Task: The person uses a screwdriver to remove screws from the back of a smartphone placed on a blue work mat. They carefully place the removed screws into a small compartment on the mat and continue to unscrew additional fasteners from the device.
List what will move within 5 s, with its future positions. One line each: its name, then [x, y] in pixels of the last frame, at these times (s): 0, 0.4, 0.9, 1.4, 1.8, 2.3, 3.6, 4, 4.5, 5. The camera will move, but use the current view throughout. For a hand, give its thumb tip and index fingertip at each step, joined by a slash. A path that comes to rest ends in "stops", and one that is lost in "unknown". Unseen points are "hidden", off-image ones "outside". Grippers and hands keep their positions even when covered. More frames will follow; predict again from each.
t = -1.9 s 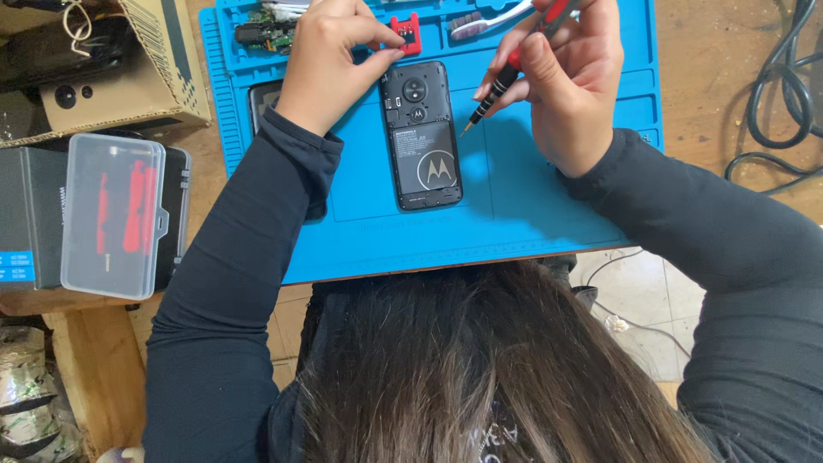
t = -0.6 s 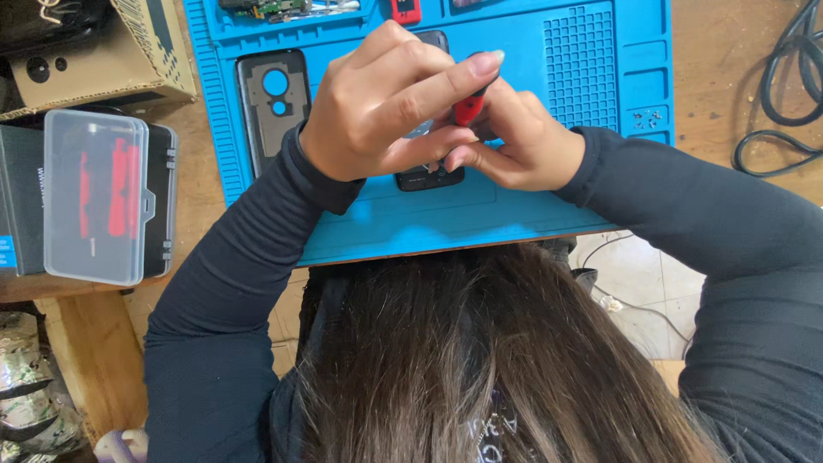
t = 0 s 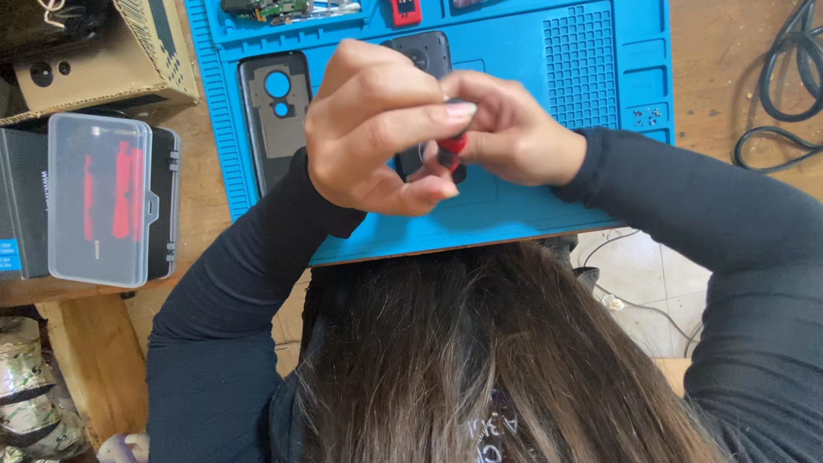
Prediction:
red and black screwdriver: [453, 141] [449, 135] [436, 145] [432, 133] [426, 125] [421, 130] [430, 166] [428, 163] [428, 164] [429, 148]
left hand: [445, 197]/[460, 118] [439, 172]/[450, 112] [419, 153]/[413, 133] [423, 155]/[398, 161] [419, 133]/[394, 153] [413, 136]/[380, 159] [403, 146]/[373, 166] [405, 136]/[372, 164] [402, 140]/[373, 168] [406, 126]/[373, 154]
right hand: [449, 146]/[435, 114] [447, 146]/[436, 165] [439, 146]/[427, 170] [436, 162]/[442, 175] [439, 167]/[435, 157] [435, 163]/[419, 161] [440, 166]/[420, 180] [435, 182]/[416, 169] [437, 185]/[422, 166] [438, 178]/[418, 168]

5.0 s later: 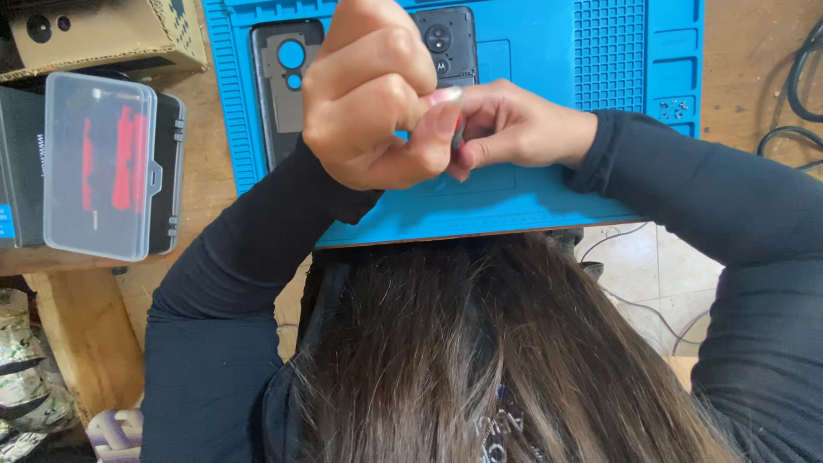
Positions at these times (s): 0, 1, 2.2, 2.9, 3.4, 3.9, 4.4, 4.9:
red and black screwdriver: [459, 126] [463, 139] [474, 73] outside outside outside outside outside
left hand: [450, 97]/[407, 127] [457, 113]/[413, 142] [455, 44]/[473, 15] [505, 73]/[508, 53] outside outside outside outside
right hand: [461, 160]/[438, 149] [460, 151]/[445, 173] [478, 124]/[466, 109] outside outside outside outside [585, 7]/outside

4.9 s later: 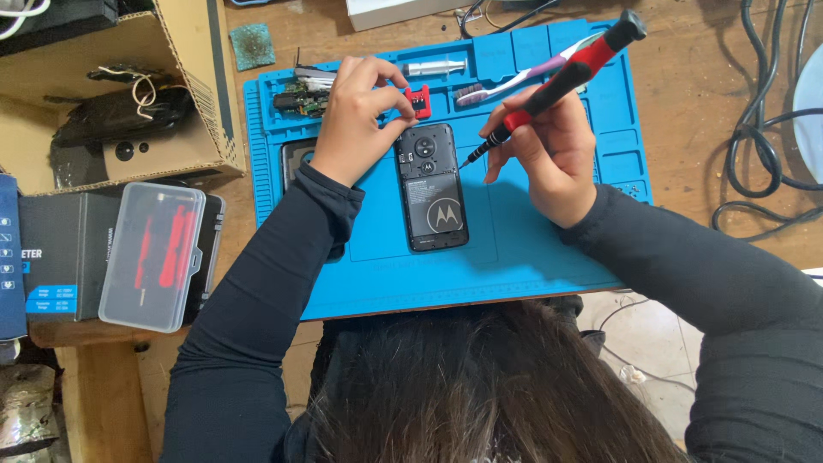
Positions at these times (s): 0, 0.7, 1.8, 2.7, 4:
red and black screwdriver: [548, 90] [543, 93] [540, 95] [502, 196] [547, 198]
left hand: [413, 110]/[405, 117] [419, 112]/[410, 114] [419, 112]/[405, 116] [466, 168]/[456, 172] [474, 179]/[471, 175]
right hand: [516, 134]/[512, 104] [513, 136]/[509, 105] [508, 135]/[501, 111] [499, 214]/[469, 150] [487, 185]/[494, 145]

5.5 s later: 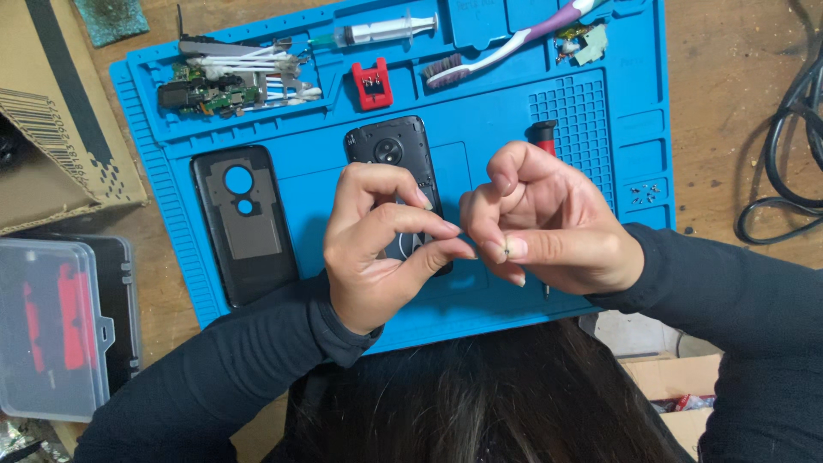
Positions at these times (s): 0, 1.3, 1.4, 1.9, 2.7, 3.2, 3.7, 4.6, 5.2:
white and purple toothbrush: [521, 39] [551, 70] [537, 77] [532, 81] [474, 184] [473, 185] [485, 196] [495, 205] [483, 216]
tiny screw: [507, 251] hidden hidden hidden hidden hidden hidden hidden [490, 150]
left hand: [466, 247]/[450, 229] [464, 182]/[462, 168] [463, 181]/[464, 127] [452, 128]/[454, 108] [411, 113]/[392, 79] [413, 117]/[393, 86] [422, 126]/[406, 96] [443, 138]/[448, 87] [480, 170]/[482, 154]
right hand: [506, 247]/[500, 192] outside outside outside outside outside outside outside [492, 154]/[526, 128]

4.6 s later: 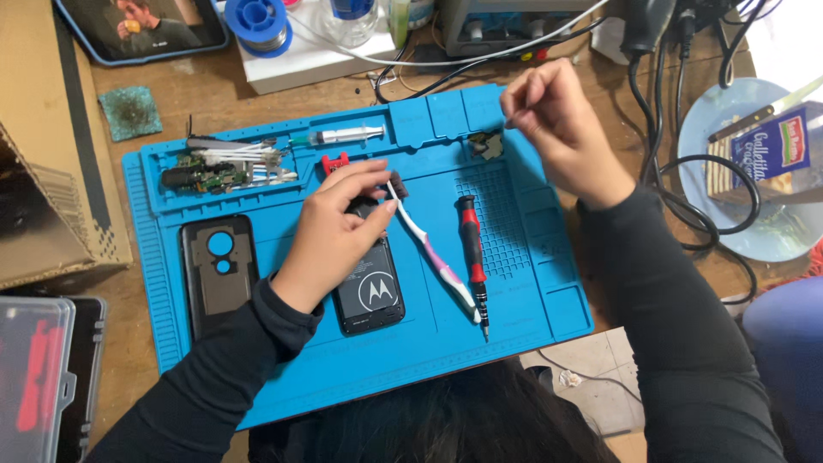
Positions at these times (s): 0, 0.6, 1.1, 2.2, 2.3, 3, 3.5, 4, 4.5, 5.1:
white and purple toothbrush: [431, 252] [413, 246] stops
tiny screw: hidden [422, 211] [417, 241] hidden hidden hidden hidden hidden hidden hidden
left hand: [391, 207]/[394, 172] [415, 222]/[415, 212] [410, 247]/[411, 253] [423, 281]/[430, 286] [427, 278]/[428, 284] [416, 289]/[426, 288] [417, 298]/[424, 295] [395, 235]/[397, 247] [327, 182]/[319, 184] [334, 183]/[323, 182]
right hand: [518, 111]/[535, 108] [424, 214]/[446, 197] [463, 223]/[426, 201] [487, 230]/[444, 188] [489, 230]/[446, 186] [491, 224]/[450, 185] stops

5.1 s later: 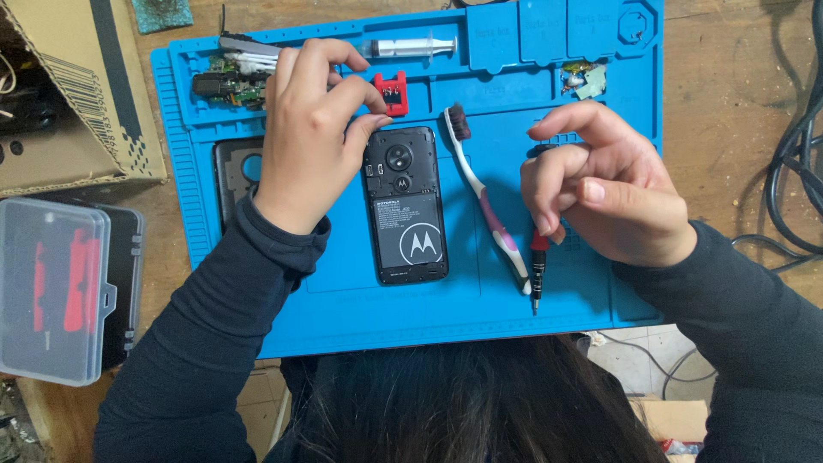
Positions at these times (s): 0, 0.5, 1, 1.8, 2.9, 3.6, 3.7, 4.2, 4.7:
left hand: [385, 110]/[373, 109] [408, 107]/[400, 123] [460, 187]/[451, 184] [458, 196]/[454, 191] [465, 194]/[456, 187] [462, 187]/[455, 184] [460, 192]/[457, 185] [459, 200]/[455, 195] [458, 199]/[454, 191]
right hand: [584, 194]/[541, 135] [665, 67]/[643, 72] [685, 24]/outside [668, 19]/[666, 1] [618, 128]/[644, 106] [696, 126]/[748, 95] [753, 29]/[821, 28] [663, 4]/outside [672, 3]/outside

